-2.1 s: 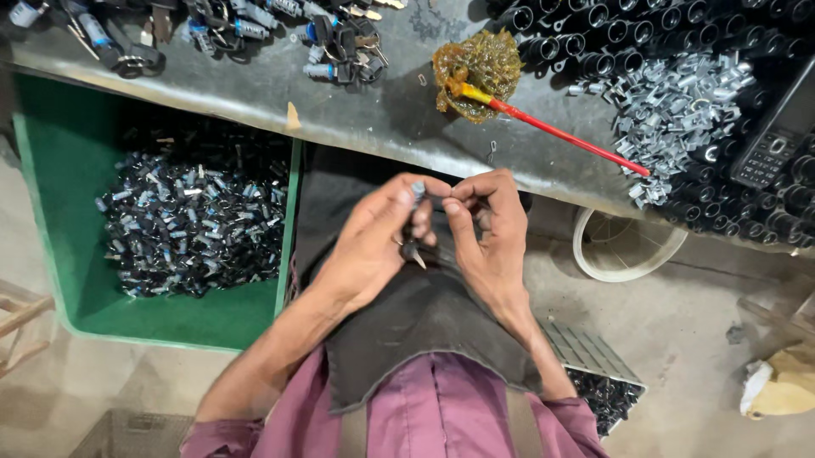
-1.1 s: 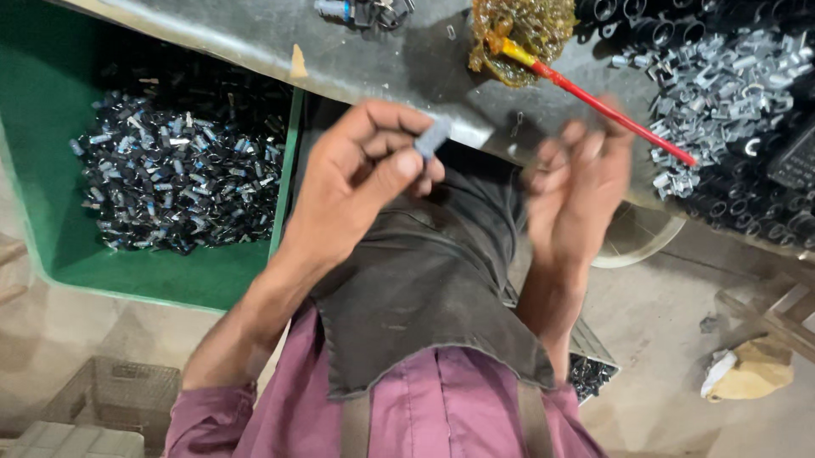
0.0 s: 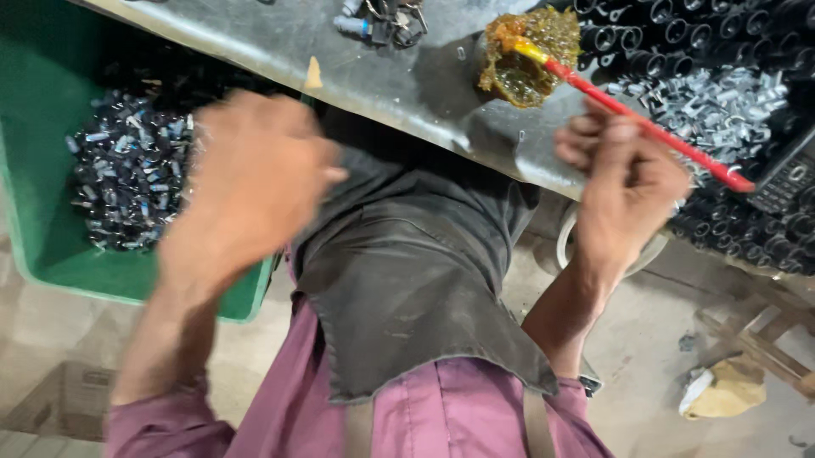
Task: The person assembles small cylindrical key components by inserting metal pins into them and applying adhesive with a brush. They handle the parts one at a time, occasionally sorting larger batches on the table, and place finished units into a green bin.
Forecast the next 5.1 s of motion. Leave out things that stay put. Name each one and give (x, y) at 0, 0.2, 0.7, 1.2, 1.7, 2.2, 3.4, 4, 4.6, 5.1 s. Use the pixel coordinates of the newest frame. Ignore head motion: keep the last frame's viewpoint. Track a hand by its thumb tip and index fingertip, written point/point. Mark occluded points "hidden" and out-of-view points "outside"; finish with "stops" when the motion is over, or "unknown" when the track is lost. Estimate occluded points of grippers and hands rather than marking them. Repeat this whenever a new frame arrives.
red and yellow brush: (627, 116) (600, 122) stops
lock cylinder with keys: (355, 25) (355, 25) (314, 55) (457, 157) (463, 143) (471, 172) hidden hidden hidden hidden
lock cylinder with keys: hidden hidden hidden hidden hidden hidden hidden (441, 146) (457, 172) (452, 153)
left hand: (347, 172)/(335, 152) (344, 79)/(339, 48) (324, 71)/(333, 80) (481, 171)/(479, 165) (463, 156)/(478, 140) (460, 175)/(480, 166) unknown
right hand: (612, 121)/(598, 109) (536, 163)/(541, 144) (506, 170)/(517, 151) (489, 179)/(501, 173) (483, 173)/(499, 169) (480, 184)/(507, 172) (454, 157)/(472, 115) (461, 181)/(478, 173) (464, 186)/(482, 181) (581, 163)/(593, 128)

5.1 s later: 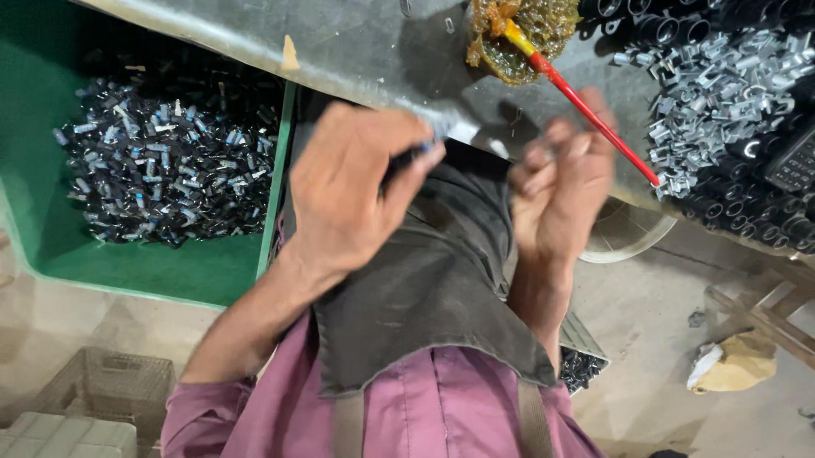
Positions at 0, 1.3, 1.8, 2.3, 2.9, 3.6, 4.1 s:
red and yellow brush: (579, 106) (624, 100) (582, 95) stops
lock cylinder with keys: hidden hidden hidden (397, 179) (437, 153) (447, 164) (395, 111)
left hand: (437, 150)/(421, 132) (340, 131)/(343, 110) (353, 9)/outside (414, 105)/(416, 152) (430, 161)/(452, 142) (435, 166)/(465, 153) (390, 118)/(416, 107)
right hand: (573, 143)/(587, 104) (608, 102)/(599, 90) (499, 166)/(517, 134) (495, 175)/(507, 171) (446, 172)/(462, 168) (459, 181)/(474, 173) (451, 163)/(462, 130)

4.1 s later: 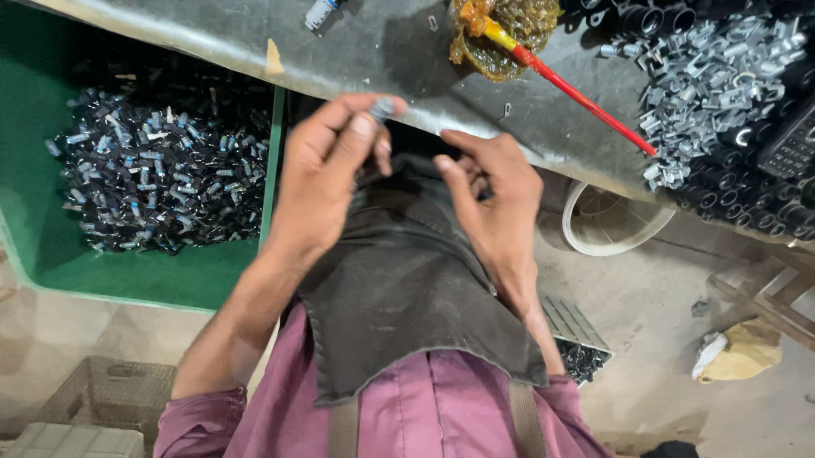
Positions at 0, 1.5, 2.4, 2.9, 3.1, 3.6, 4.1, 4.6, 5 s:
lock cylinder with keys: (379, 111) (419, 152) (452, 172) (456, 176) (458, 177) (459, 185) (461, 191) (462, 196) (456, 185)
left hand: (374, 119)/(401, 106) (411, 165)/(423, 147) (428, 180)/(444, 182) (430, 181)/(458, 184) (429, 178)/(456, 187) (427, 180)/(452, 200) (429, 184)/(460, 207) (440, 207)/(460, 202) (443, 200)/(454, 183)
right hand: (439, 161)/(449, 128) (470, 190)/(485, 157) (480, 200)/(479, 169) (482, 201)/(482, 170) (484, 202)/(483, 170) (479, 192)/(485, 175) (479, 187)/(490, 184) (502, 211)/(514, 188) (491, 234)/(494, 204)

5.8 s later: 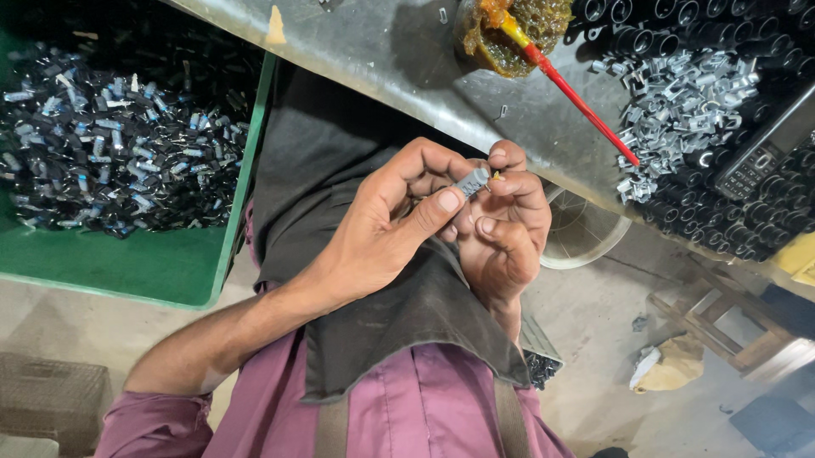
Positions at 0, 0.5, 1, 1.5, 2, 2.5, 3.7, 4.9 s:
lock cylinder with keys: (471, 184) (471, 184) (470, 189) (472, 198) (459, 184) (448, 178) hidden hidden
lock cylinder with keys: (326, 4) (326, 4) (326, 4) (326, 4) (326, 4) (326, 4) (440, 150) (427, 88)
left hand: (456, 197)/(469, 182) (453, 191)/(473, 184) (454, 196)/(468, 192) (456, 201)/(467, 200) (438, 183)/(459, 189) (438, 162)/(459, 169) (457, 162)/(453, 165) (423, 102)/(428, 79)
right hand: (488, 225)/(494, 194) (493, 227)/(502, 199) (494, 226)/(486, 224) (495, 228)/(485, 224) (505, 221)/(495, 200) (507, 204)/(483, 176) (470, 184)/(493, 184) (461, 143)/(476, 142)

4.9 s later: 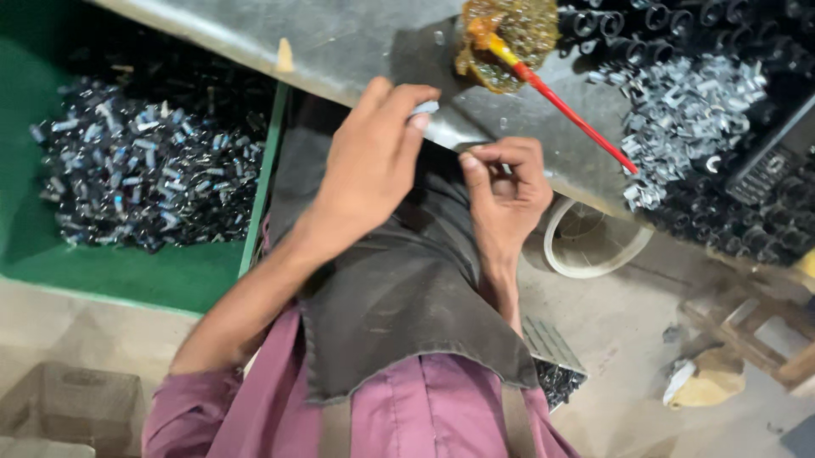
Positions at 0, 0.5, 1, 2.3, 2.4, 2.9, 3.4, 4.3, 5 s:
lock cylinder with keys: (424, 109) (451, 146) (460, 153) (467, 164) (464, 165) (460, 171) (428, 188) (187, 184) hidden
left hand: (424, 121)/(428, 100) (441, 156)/(455, 142) (448, 160)/(462, 153) (448, 173)/(455, 169) (448, 171)/(455, 167) (442, 174)/(451, 169) (408, 185)/(438, 182) (177, 172)/(178, 156) outside
right hand: (465, 158)/(479, 156) (460, 158)/(475, 161) (465, 163)/(486, 167) (491, 175)/(491, 165) (493, 181)/(491, 169) (496, 172)/(492, 162) (471, 192)/(485, 162) (432, 151)/(446, 109) (439, 151)/(446, 137)

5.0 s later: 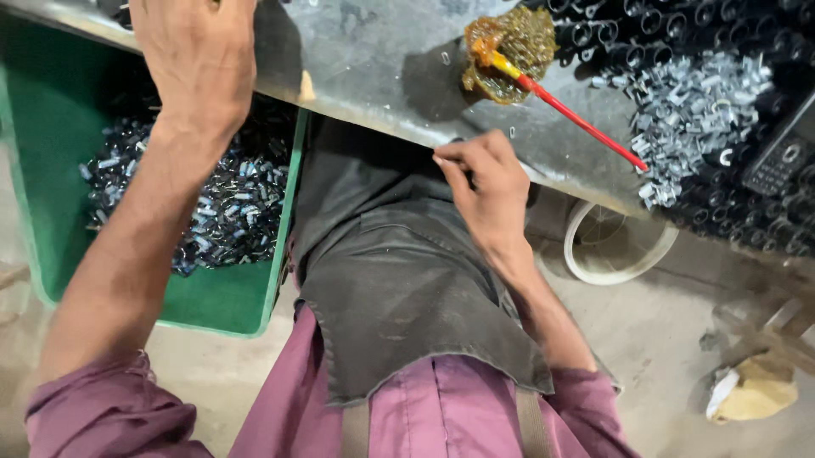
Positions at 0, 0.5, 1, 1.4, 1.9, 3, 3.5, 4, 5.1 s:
lock cylinder with keys: hidden (401, 153) (414, 177) (440, 189) (444, 193) (455, 202) (461, 202) (464, 204) (452, 209)
left hand: (226, 9)/outside (386, 135)/(413, 146) (413, 175)/(445, 196) (431, 201)/(445, 179) (436, 200)/(451, 184) (442, 208)/(460, 194) (446, 211)/(462, 192) (451, 211)/(455, 192) (439, 215)/(445, 202)
right hand: (441, 162)/(446, 148) (482, 197)/(487, 191) (457, 210)/(474, 202) (448, 205)/(464, 197) (458, 206)/(474, 198) (465, 210)/(483, 205) (492, 219)/(497, 207) (487, 220)/(480, 216) (487, 207)/(470, 207)

